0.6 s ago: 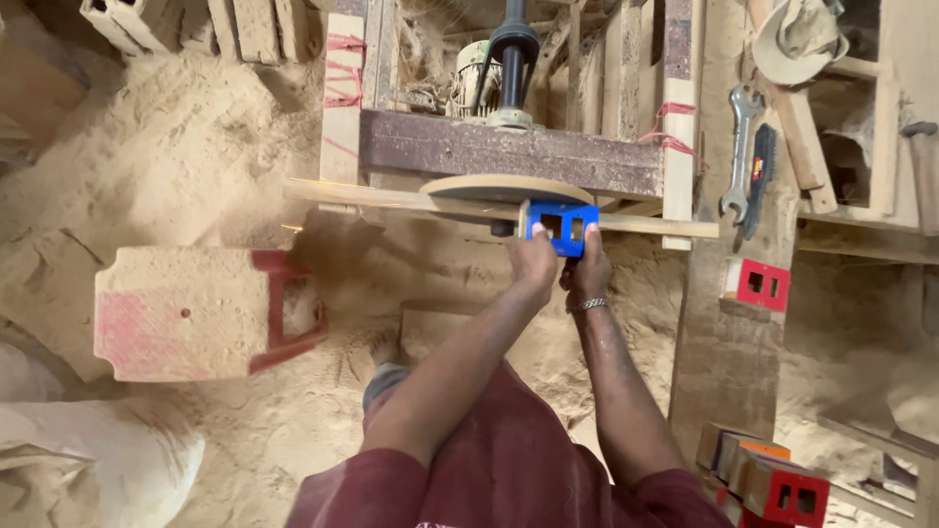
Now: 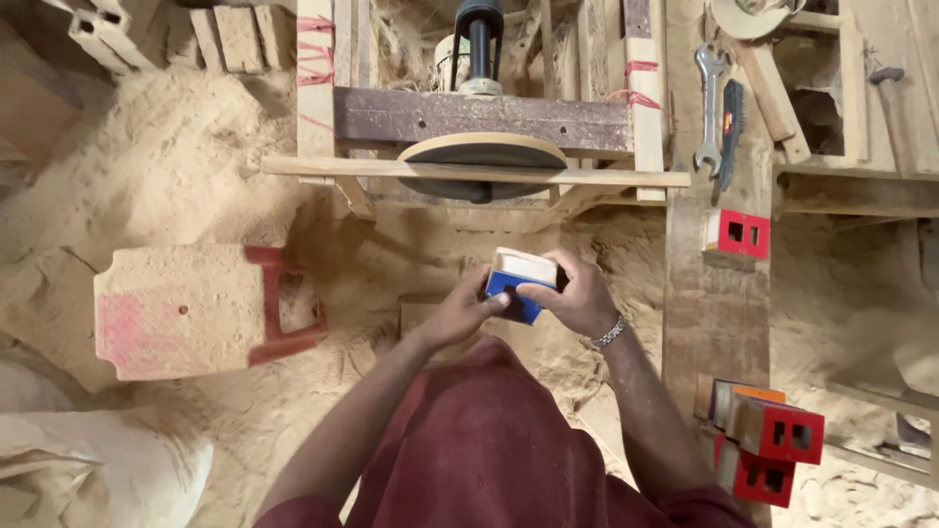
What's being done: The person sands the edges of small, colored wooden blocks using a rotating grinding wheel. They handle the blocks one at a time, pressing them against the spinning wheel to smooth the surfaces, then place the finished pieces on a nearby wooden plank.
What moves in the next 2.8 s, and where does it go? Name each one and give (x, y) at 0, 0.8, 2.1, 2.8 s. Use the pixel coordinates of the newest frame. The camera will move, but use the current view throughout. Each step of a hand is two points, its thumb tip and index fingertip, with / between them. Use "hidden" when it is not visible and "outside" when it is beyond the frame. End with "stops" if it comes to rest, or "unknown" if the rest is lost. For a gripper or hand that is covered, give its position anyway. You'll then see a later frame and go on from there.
blue-faced wooden block with two cutouts: (519, 283) (469, 196) (532, 186) (538, 296)
left hand: (510, 297)/(514, 270) (456, 193)/(464, 209) (518, 187)/(520, 201) (514, 319)/(512, 272)
right hand: (523, 289)/(540, 267) (486, 182)/(468, 216) (550, 176)/(534, 211) (541, 320)/(543, 285)

